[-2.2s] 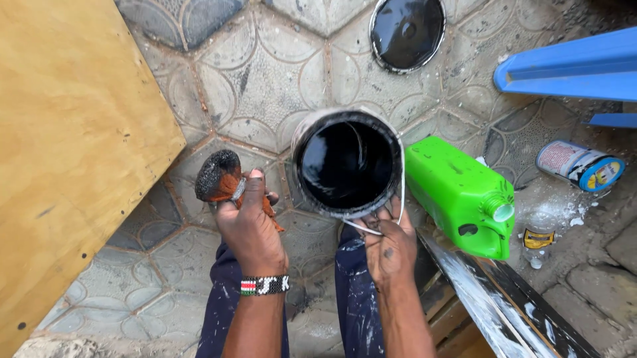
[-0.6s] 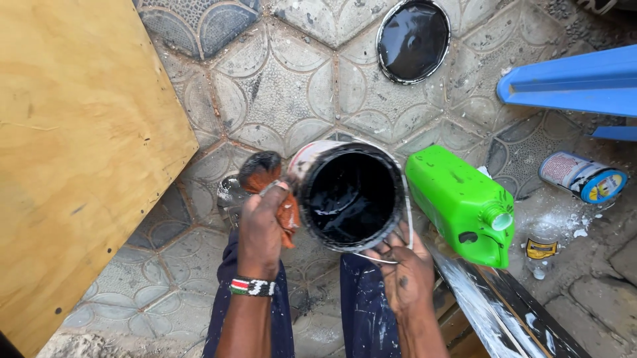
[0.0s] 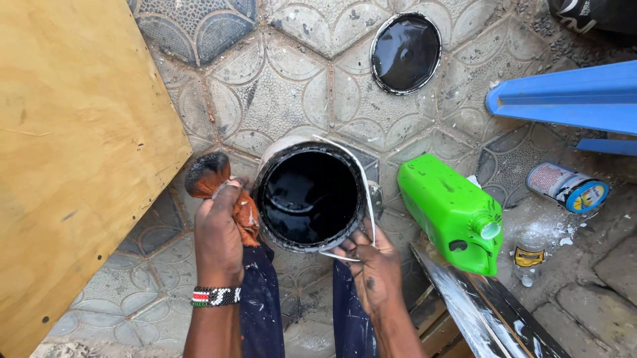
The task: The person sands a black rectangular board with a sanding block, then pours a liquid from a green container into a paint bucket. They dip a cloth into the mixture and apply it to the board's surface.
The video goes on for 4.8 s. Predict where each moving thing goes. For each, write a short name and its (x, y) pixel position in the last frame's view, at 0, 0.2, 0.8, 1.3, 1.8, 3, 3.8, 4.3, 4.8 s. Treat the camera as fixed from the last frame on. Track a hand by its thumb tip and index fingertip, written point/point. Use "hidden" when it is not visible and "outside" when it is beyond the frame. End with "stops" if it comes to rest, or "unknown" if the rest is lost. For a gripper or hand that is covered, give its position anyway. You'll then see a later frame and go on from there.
open paint bucket: (311, 194) (322, 188) (304, 180) (319, 179) (319, 167) (352, 168) (327, 167) (346, 167) (363, 118)
orange cloth pad with blackened tip: (219, 186) (236, 184) (202, 185) (226, 189) (218, 184) (251, 184) (232, 188) (260, 185) (279, 187)
left hand: (237, 181)/(252, 179) (251, 179)/(248, 200) (217, 179)/(237, 173) (240, 186)/(247, 209) (231, 178)/(246, 179) (258, 181)/(271, 199) (251, 186)/(262, 208) (268, 180)/(285, 198) (297, 177)/(300, 174)
right hand: (354, 249)/(365, 218) (362, 244)/(372, 212) (354, 232)/(359, 196) (366, 226)/(370, 193) (369, 216)/(375, 186) (397, 228)/(405, 191) (380, 221)/(387, 187) (392, 226)/(402, 188) (376, 183)/(394, 155)

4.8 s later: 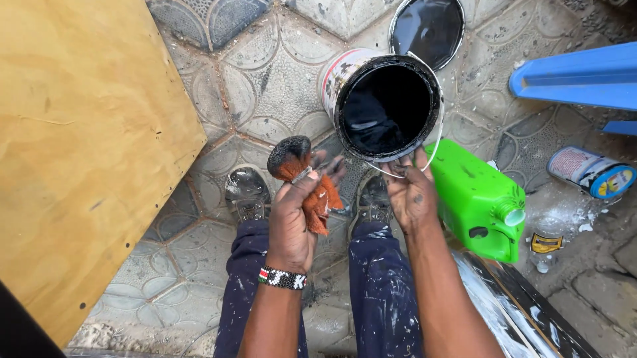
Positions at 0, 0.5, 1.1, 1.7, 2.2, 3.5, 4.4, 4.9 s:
orange cloth pad with blackened tip: (302, 174) (343, 196) (399, 160) (385, 88) (386, 92) (381, 93) (377, 131) (403, 140)
left hand: (321, 164)/(321, 161) (360, 186)/(358, 204) (355, 207)/(349, 178) (318, 168)/(335, 198) (320, 166)/(326, 159) (323, 168)/(334, 156) (322, 175)/(324, 161) (341, 220)/(344, 209)
right hand: (396, 170)/(414, 141) (405, 157)/(413, 148) (399, 159)/(399, 144) (384, 95)/(389, 88) (383, 95)/(393, 96) (391, 92)/(389, 100) (369, 123)/(370, 125) (399, 121)/(394, 130)

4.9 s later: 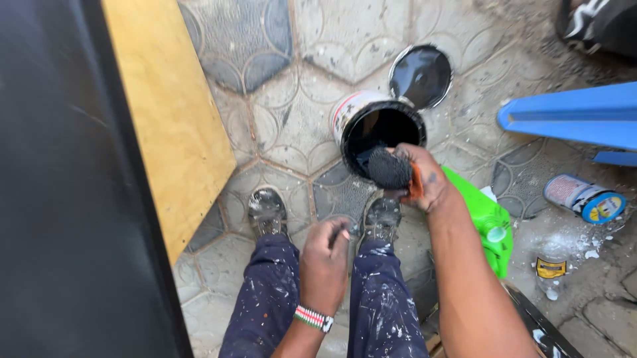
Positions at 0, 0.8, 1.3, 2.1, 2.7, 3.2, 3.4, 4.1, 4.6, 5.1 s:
orange cloth pad with blackened tip: (395, 171) (368, 209) (172, 54) (160, 22) (191, 110) (245, 344) (196, 124) (226, 310) outside (172, 299)
left hand: (343, 232)/(346, 223) (203, 71)/(176, 95) outside outside outside outside outside outside outside outside
right hand: (392, 156)/(388, 163) (375, 190)/(350, 167) (184, 16)/(184, 6) outside/(167, 15) (193, 111)/(195, 91) (252, 333)/(255, 326) (208, 129)/(209, 130) (236, 308)/(230, 309) outside (186, 308)/(197, 314)

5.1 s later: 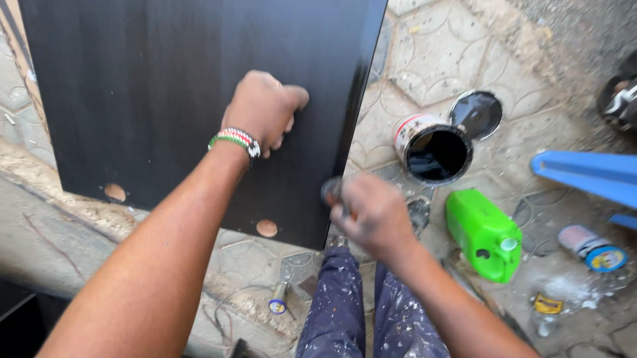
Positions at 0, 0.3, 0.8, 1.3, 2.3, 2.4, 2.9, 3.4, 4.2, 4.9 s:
orange cloth pad with blackened tip: (335, 194) (311, 302) (364, 207) (335, 245) outside outside outside outside (344, 238) (344, 281)
left hand: (298, 105)/(285, 127) (294, 111)/(280, 126) (302, 124)/(287, 142) (305, 123)/(292, 141) (305, 123)/(293, 148) (304, 124)/(291, 147) (304, 121)/(295, 137) (312, 122)/(294, 148) (306, 128)/(290, 144) (258, 226)/(325, 214)
right hand: (339, 201)/(348, 204) (320, 299)/(322, 297) (367, 207)/(366, 196) (341, 241)/(330, 232) outside outside outside outside (336, 227)/(336, 228) (349, 273)/(342, 282)

